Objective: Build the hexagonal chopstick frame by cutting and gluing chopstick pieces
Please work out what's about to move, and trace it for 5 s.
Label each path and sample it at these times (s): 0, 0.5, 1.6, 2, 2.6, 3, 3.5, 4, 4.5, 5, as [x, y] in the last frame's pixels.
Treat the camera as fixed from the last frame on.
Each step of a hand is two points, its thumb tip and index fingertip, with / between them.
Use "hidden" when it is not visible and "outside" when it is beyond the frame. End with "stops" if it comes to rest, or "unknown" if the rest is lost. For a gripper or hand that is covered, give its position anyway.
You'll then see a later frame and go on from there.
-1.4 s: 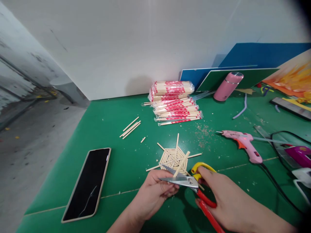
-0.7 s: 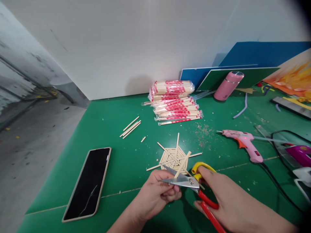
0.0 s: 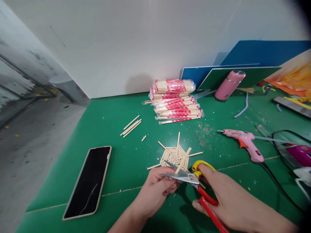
left hand: [177, 178]/[179, 180] [175, 174]/[176, 174] [175, 180]/[177, 191] [175, 172]/[177, 174] [175, 175]/[175, 183] [174, 175]/[176, 183] [175, 170]/[176, 174] [175, 177]/[177, 183] [174, 170]/[175, 178] [177, 177]/[170, 189]
right hand: [198, 202]/[203, 188] [196, 196]/[200, 182] [198, 205]/[201, 188] [199, 194]/[199, 183] [200, 197]/[197, 185] [196, 200]/[201, 183] [198, 192]/[197, 182] [197, 201]/[198, 187] [196, 198]/[199, 183] [197, 200]/[198, 187]

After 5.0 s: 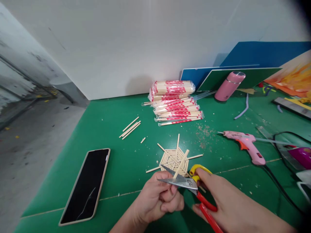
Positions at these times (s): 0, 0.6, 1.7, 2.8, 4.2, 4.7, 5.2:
red and yellow scissors: [194, 186] [192, 179] [195, 183] [197, 181] [195, 183] [197, 182] [203, 185]
wooden chopstick piece: [179, 168] [180, 163] [181, 165] [183, 166] [183, 169] [182, 168] [192, 168]
left hand: [176, 181]/[169, 194] [174, 174]/[178, 177] [176, 176]/[177, 181] [176, 175]/[178, 183] [175, 180]/[173, 189] [175, 180]/[177, 189] [184, 179]/[185, 189]
right hand: [198, 205]/[198, 191] [195, 199]/[198, 182] [202, 198]/[201, 191] [199, 201]/[203, 186] [199, 209]/[196, 180] [202, 215]/[203, 188] [208, 214]/[208, 193]

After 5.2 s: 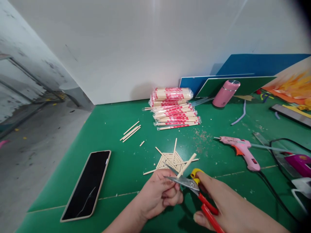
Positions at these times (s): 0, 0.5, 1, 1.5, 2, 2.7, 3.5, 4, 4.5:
red and yellow scissors: [195, 188] [201, 176] [202, 177] [196, 184] [195, 183] [195, 177] [192, 169] [191, 164] [191, 162]
wooden chopstick piece: [184, 170] [195, 156] [198, 157] [187, 163] [184, 162] [185, 160] [183, 159] [183, 151] [183, 150]
left hand: [175, 179]/[176, 189] [187, 166]/[192, 174] [187, 166]/[194, 174] [181, 171]/[182, 177] [181, 170]/[183, 176] [179, 170]/[180, 170] [186, 161]/[184, 154] [184, 154]/[184, 150] [182, 155]/[184, 148]
right hand: [198, 215]/[200, 196] [200, 195]/[199, 179] [204, 197]/[195, 172] [204, 200]/[199, 190] [206, 199]/[203, 196] [201, 193]/[199, 186] [200, 180]/[202, 172] [196, 175]/[199, 166] [197, 174]/[199, 166]

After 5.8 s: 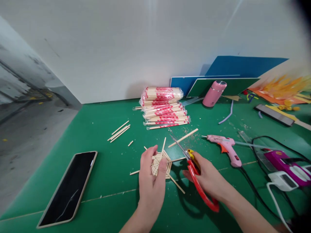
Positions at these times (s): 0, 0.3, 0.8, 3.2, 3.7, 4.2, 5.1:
red and yellow scissors: [188, 157] [185, 169] [194, 171] hidden [180, 168] [180, 182] [181, 202]
wooden chopstick piece: [181, 139] [179, 147] [195, 153] [169, 151] [171, 145] [177, 146] [168, 179]
left hand: [162, 159]/[158, 147] [170, 158]/[173, 165] [182, 166]/[187, 176] [165, 159]/[171, 166] [167, 153]/[170, 163] [153, 158]/[159, 160] [159, 194]/[168, 202]
right hand: [186, 170]/[188, 166] [185, 188]/[184, 176] [191, 190]/[190, 170] unknown

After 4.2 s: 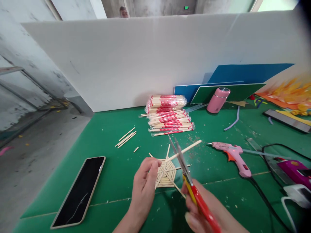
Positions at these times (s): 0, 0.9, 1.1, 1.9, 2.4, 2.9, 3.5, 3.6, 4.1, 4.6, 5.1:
red and yellow scissors: [185, 190] [186, 212] [184, 208] [184, 199] [183, 200] [183, 204] [182, 199] [183, 200] [186, 206] [187, 203] [186, 199]
wooden chopstick piece: [180, 153] [173, 186] [172, 182] [166, 176] [167, 176] [169, 179] [170, 176] [170, 176] [173, 180] [176, 181] [173, 175]
left hand: [158, 164]/[164, 167] [164, 201]/[172, 210] [161, 196]/[168, 206] [157, 187]/[159, 201] [161, 187]/[159, 203] [160, 191]/[164, 202] [163, 188]/[167, 199] [163, 189]/[168, 200] [165, 192]/[175, 200] [165, 195]/[172, 200] [167, 188]/[169, 201]

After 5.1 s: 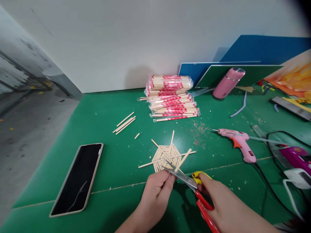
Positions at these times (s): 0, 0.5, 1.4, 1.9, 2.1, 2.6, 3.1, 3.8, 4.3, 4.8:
red and yellow scissors: [193, 185] [193, 184] [194, 180] [196, 183] [197, 186] [196, 186] [194, 175] [212, 145] stops
wooden chopstick piece: [181, 163] [181, 164] [182, 161] [185, 166] [185, 168] [185, 166] [183, 181] [138, 141] [137, 140] [136, 141]
short wooden chopstick piece: hidden hidden hidden hidden hidden hidden [200, 116] [200, 116] [208, 107] [214, 100]
left hand: [175, 176]/[177, 189] [175, 178]/[176, 191] [177, 175]/[179, 184] [176, 179]/[181, 190] [176, 182]/[181, 192] [175, 181]/[178, 185] [184, 183]/[187, 193] [138, 143]/[139, 142] [136, 141]/[137, 142] [141, 154]/[142, 151]
right hand: [201, 202]/[199, 197] [197, 203]/[199, 193] [198, 198]/[200, 188] [200, 213]/[199, 182] [202, 217]/[204, 194] [201, 207]/[199, 193] [206, 191]/[201, 187] [224, 152]/[226, 145] [210, 107]/[211, 106] [212, 102]/[213, 97]

